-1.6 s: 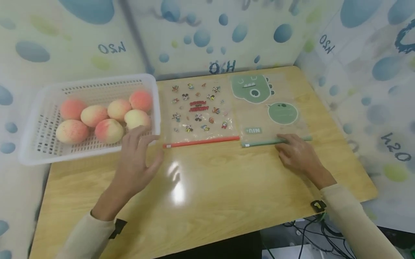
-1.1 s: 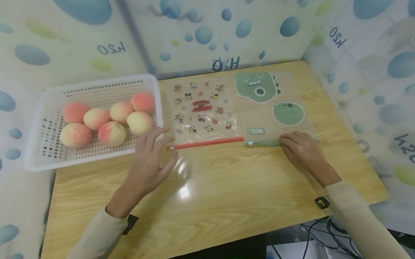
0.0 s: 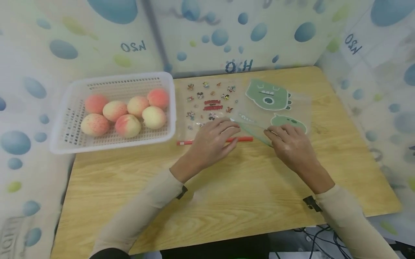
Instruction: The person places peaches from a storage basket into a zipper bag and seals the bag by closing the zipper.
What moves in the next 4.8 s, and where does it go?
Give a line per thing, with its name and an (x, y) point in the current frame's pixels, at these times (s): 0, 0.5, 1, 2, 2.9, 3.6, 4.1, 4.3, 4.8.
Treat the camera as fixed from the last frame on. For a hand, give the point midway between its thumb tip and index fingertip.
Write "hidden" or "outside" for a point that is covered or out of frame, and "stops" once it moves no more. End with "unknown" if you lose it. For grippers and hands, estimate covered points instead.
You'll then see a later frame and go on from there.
clear zipper bag with green cartoon print: (275, 115) (267, 119) (259, 118) (246, 115) (256, 117) (257, 120) (252, 118) stops
left hand: (236, 135) (233, 133) (226, 131) (213, 120) (218, 114) (214, 116) (202, 121) (194, 122) (172, 118)
right hand: (265, 134) (253, 138) (251, 141) (261, 141) (252, 139) (250, 138) stops

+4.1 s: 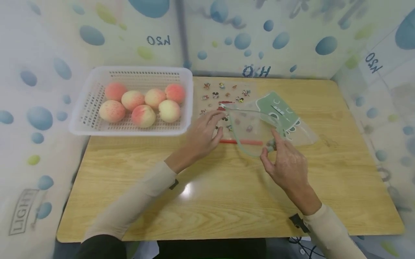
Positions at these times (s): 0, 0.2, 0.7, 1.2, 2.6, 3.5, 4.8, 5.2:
pale yellow peach with pink blush: (169, 111) (169, 111) (169, 111) (169, 111) (172, 111) (172, 112) (174, 105) (177, 103)
left hand: (220, 120) (212, 120) (191, 114) (170, 105) (171, 108) (171, 110) (172, 105) (174, 103)

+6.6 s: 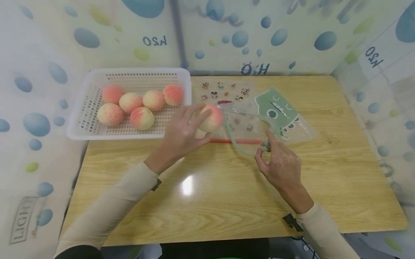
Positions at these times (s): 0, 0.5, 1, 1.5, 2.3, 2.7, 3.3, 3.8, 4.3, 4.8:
pale yellow peach with pink blush: (210, 118) (226, 131) (235, 138) (239, 138) (242, 135) stops
left hand: (206, 121) (222, 134) (229, 144) (233, 144) (223, 144) (217, 141) (206, 134) (190, 126) (176, 116) (159, 107)

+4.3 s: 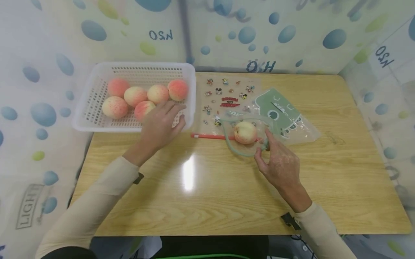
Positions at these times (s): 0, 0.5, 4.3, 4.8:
red and yellow peach: (145, 112) hidden hidden (158, 107)
left hand: (180, 111) (163, 102) unknown

